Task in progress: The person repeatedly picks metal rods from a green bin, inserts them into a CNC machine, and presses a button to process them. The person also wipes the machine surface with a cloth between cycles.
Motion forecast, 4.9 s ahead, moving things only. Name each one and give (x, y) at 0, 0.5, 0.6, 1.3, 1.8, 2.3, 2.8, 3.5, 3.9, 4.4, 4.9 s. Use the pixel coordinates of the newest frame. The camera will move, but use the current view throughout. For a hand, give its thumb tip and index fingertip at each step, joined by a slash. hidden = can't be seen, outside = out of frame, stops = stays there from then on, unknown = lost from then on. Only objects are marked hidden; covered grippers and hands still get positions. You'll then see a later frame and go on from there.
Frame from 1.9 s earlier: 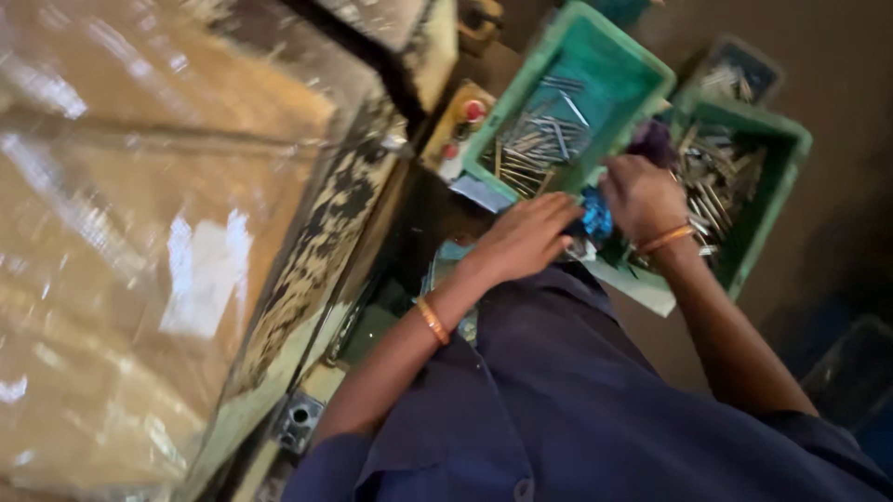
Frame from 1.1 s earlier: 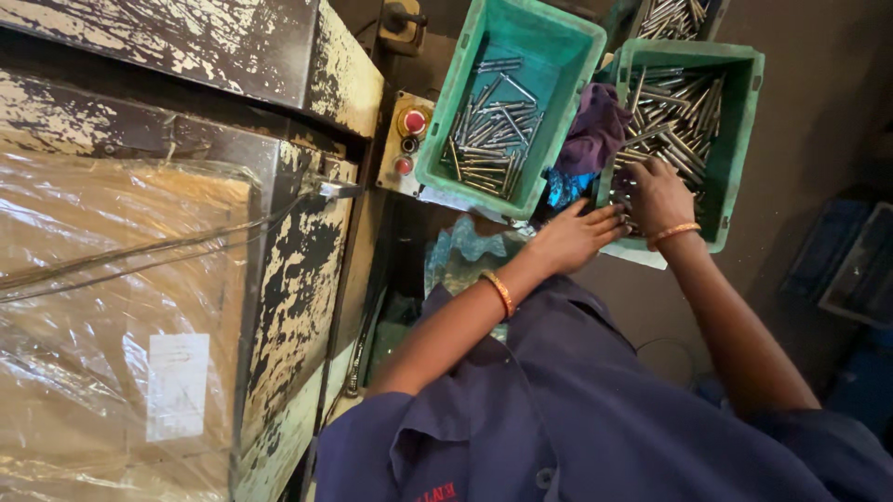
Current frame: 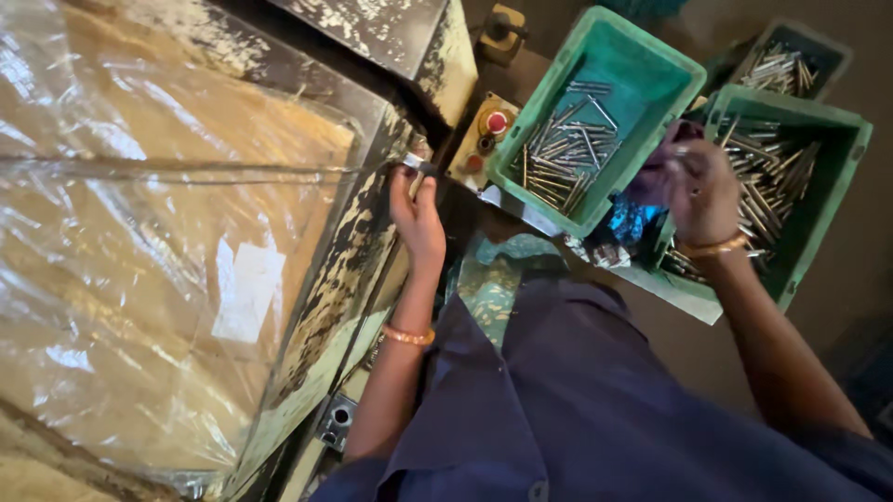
sliding machine door covered with plastic-wrapped cardboard: (147, 237) (154, 256) (159, 290) (104, 459) (109, 479) (110, 486) (102, 470) stops
metal rod: (684, 163) (490, 209) (479, 227) (369, 271) (251, 185) (212, 169) (168, 151) (180, 150) (168, 151) (165, 154) (162, 156)
metal rod: hidden hidden hidden (180, 179) (180, 179) (198, 147) (146, 115) (201, 129) (188, 131) (183, 135) (179, 138)
left hand: (426, 186)/(419, 164) (441, 199)/(433, 167) (436, 223)/(425, 190) (363, 351)/(388, 342) (369, 362)/(394, 352) (369, 365)/(380, 349) (391, 370)/(393, 361) (372, 358)/(391, 341) (364, 350)/(380, 327) (365, 388)/(380, 377) (399, 369)/(385, 378)
right hand: (671, 163)/(684, 152) (507, 190)/(503, 169) (500, 202)/(491, 178) (384, 239)/(374, 234) (235, 151)/(235, 160) (202, 138)/(213, 157) (164, 96)/(145, 101) (180, 115)/(181, 125) (155, 114)/(163, 123) (162, 111)/(172, 112) unknown

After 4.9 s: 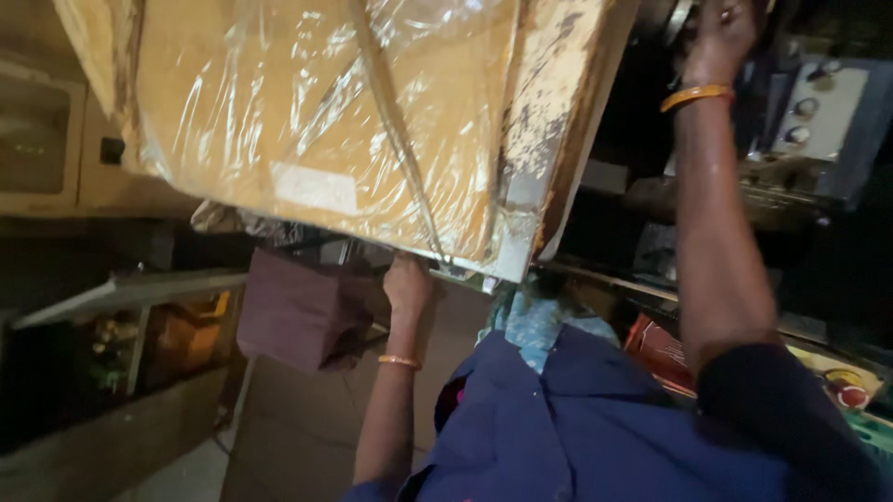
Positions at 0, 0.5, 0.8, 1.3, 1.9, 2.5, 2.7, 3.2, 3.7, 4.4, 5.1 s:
sliding machine door covered with plastic-wrapped cardboard: (328, 91) (328, 91) (328, 91) (328, 91) (328, 91) (260, 55) (264, 50) (256, 31) (263, 23) outside outside
metal rod: (695, 9) (686, 1) (684, 1) (687, 2) (679, 7) (608, 20) (608, 20) hidden hidden hidden hidden
metal rod: (721, 25) (711, 15) (709, 14) (715, 14) (694, 24) (591, 261) (647, 335) (571, 337) (496, 339) hidden hidden
left hand: (436, 274)/(423, 261) (433, 255)/(426, 247) (420, 238)/(421, 231) (416, 249)/(411, 237) (453, 298)/(450, 268) (435, 273)/(447, 270) (430, 273)/(447, 275) (429, 272)/(444, 279) (435, 264)/(450, 269) (410, 239)/(423, 248) (241, 197)/(271, 191)

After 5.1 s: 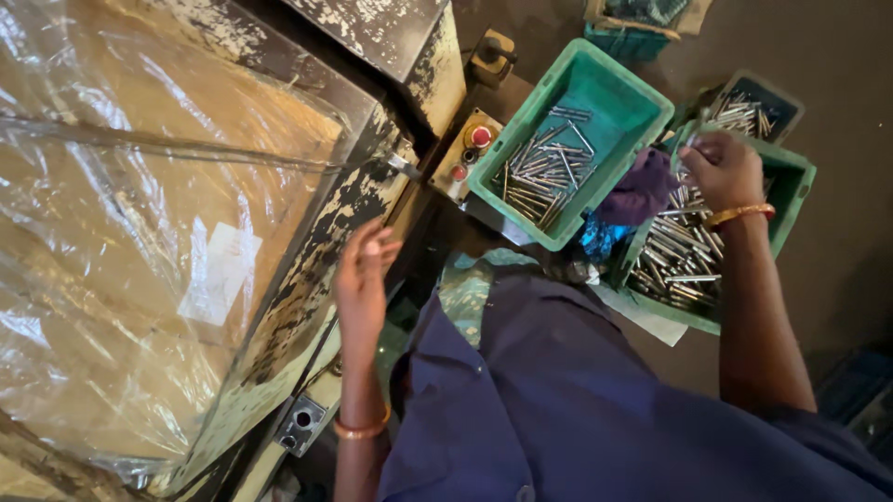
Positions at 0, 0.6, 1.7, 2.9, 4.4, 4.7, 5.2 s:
metal rod: (691, 144) (326, 259) outside (28, 201) (43, 215) (46, 217) (52, 217)
left hand: (364, 237)/(369, 216) (153, 439)/(140, 425) (34, 378)/outside (34, 280)/outside (50, 285)/outside (49, 287)/outside unknown
right hand: (674, 143)/(682, 140) (338, 260)/(327, 241) outside (60, 224)/outside (68, 232)/outside (73, 233)/outside (76, 232)/outside

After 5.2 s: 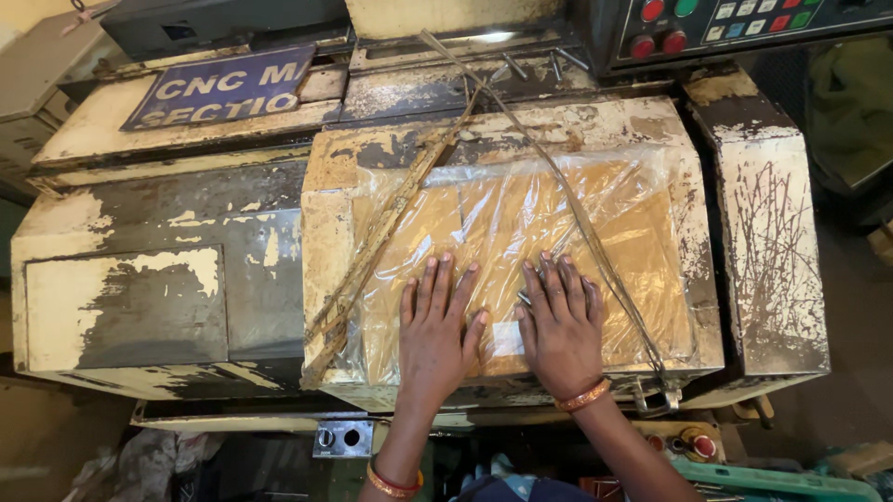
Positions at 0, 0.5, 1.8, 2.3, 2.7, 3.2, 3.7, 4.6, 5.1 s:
sliding machine door covered with plastic-wrapped cardboard: (509, 248) (509, 248) (509, 248) (509, 248) (509, 248) (509, 248) (495, 255) (335, 274) (255, 288)
metal rod: (527, 297) (528, 299) (540, 310) (543, 315) (548, 324) (572, 336) (670, 461) (585, 496) (472, 396)
right hand: (520, 307)/(530, 262) (521, 307)/(529, 263) (530, 312)/(540, 292) (534, 314)/(542, 303) (537, 321)/(547, 309) (562, 334)/(570, 323) (666, 462)/(669, 447) (577, 490)/(577, 470) (483, 381)/(474, 371)

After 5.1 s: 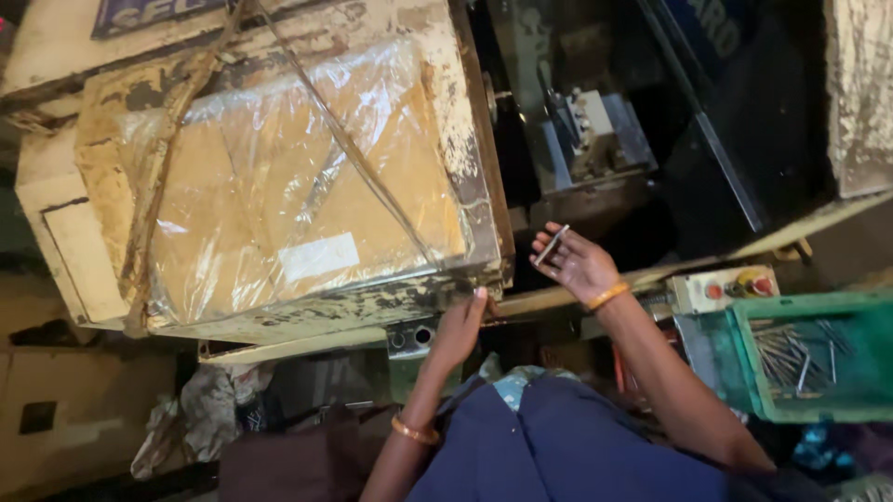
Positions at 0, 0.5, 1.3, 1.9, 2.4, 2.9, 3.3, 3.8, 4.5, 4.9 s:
sliding machine door covered with plastic-wrapped cardboard: (293, 174) (325, 155) (346, 154) stops
metal rod: hidden (525, 72) (550, 40) (539, 56) (570, 68) (554, 71) (550, 68) (540, 64) (543, 65) (551, 60)
metal rod: (551, 244) (545, 169) (537, 72) (526, 74) (537, 70) (534, 69) (530, 70) (523, 66) (526, 69) (530, 66)
left hand: (480, 293)/(486, 309) (508, 263)/(503, 286) (512, 254)/(511, 266) (514, 249)/(512, 257) (481, 254)/(485, 267) (439, 296)/(435, 303) (424, 304)/(416, 310) (424, 308)/(414, 313) (440, 311)/(434, 310) (430, 320)/(423, 318)
right hand: (563, 226)/(549, 220) (532, 64)/(526, 81) (566, 28)/(544, 28) (550, 38)/(531, 36) (564, 47)/(551, 52) (543, 47)/(534, 60) (531, 44)/(526, 57) (520, 38)/(521, 54) (526, 48)/(525, 57) (533, 40)/(532, 56)

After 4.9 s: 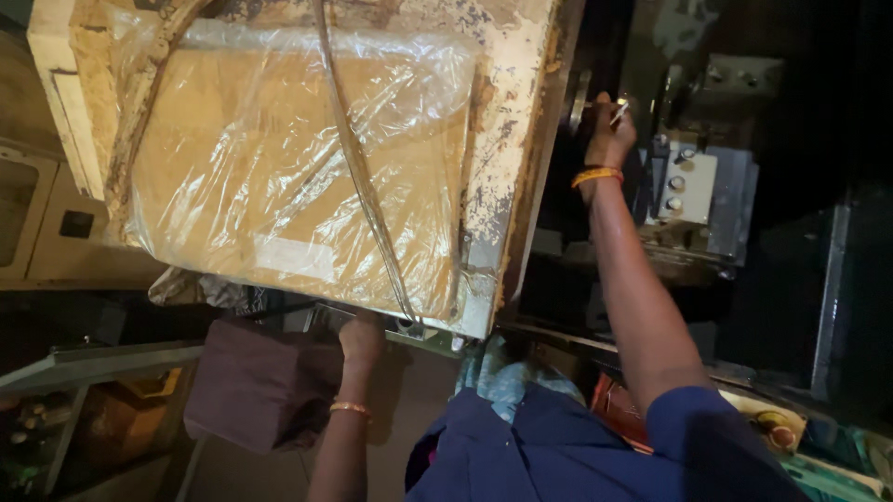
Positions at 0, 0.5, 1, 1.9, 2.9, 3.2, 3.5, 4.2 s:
sliding machine door covered with plastic-wrapped cardboard: (303, 160) (303, 160) (272, 159) (395, 161) (666, 244) stops
metal rod: (618, 113) (600, 124) (552, 285) hidden hidden hidden hidden hidden
metal rod: (594, 103) (585, 111) (563, 127) hidden hidden hidden hidden hidden
left hand: (382, 324)/(376, 318) (422, 374)/(437, 351) (430, 368)/(440, 366) (551, 409)/(557, 410) outside (608, 341)/(609, 284) (611, 328)/(613, 272) (589, 322)/(587, 260)
right hand: (607, 76)/(597, 96) (584, 78)/(580, 102) (537, 276)/(541, 268) (648, 428)/(654, 428) outside (734, 409)/(793, 365) (734, 382)/(780, 334) (717, 373)/(752, 323)

